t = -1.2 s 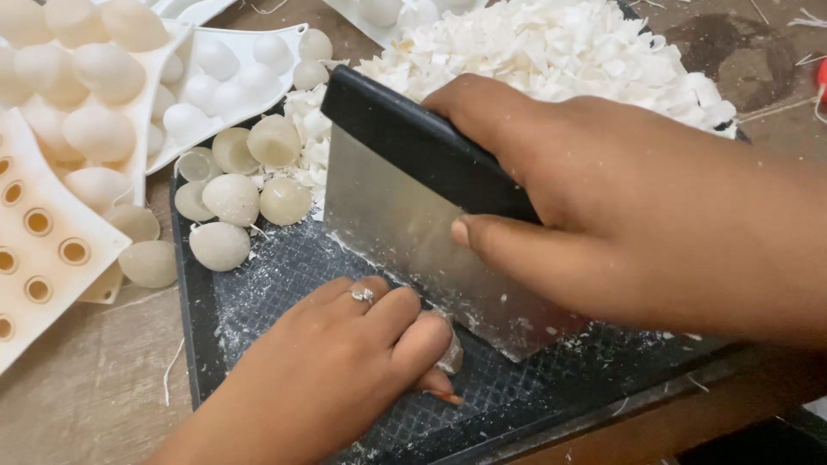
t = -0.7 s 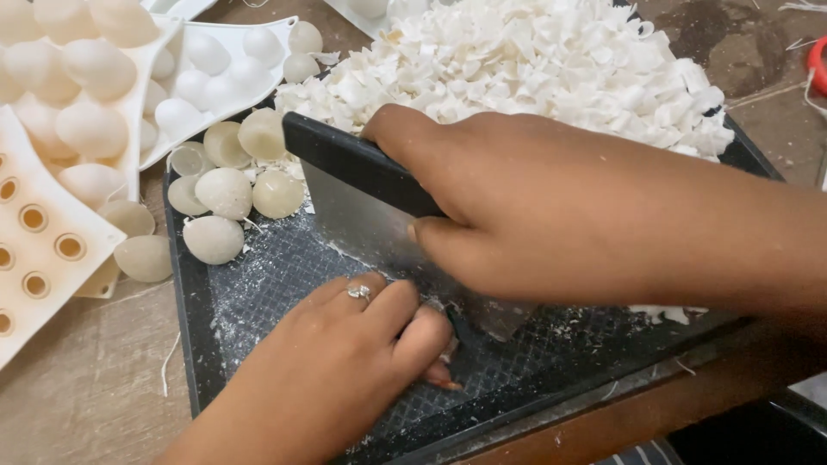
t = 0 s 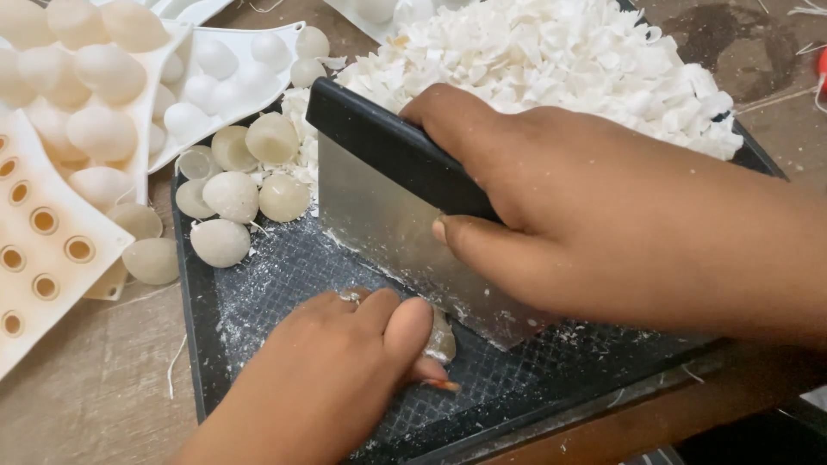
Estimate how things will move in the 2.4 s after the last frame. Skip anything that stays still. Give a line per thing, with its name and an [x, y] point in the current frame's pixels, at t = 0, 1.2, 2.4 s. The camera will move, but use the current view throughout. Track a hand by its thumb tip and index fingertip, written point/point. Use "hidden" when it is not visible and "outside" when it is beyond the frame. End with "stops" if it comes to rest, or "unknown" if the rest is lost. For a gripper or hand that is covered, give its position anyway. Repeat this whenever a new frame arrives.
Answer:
metal bench scraper with black handle: [416, 217] [504, 157] [418, 220]
small translucent wax piece: [439, 338] [443, 351] [443, 318]
left hand: [437, 368]/[390, 345] [434, 388]/[405, 355] [452, 358]/[400, 331]
right hand: [440, 238]/[421, 138] [547, 165]/[528, 87] [479, 247]/[436, 152]

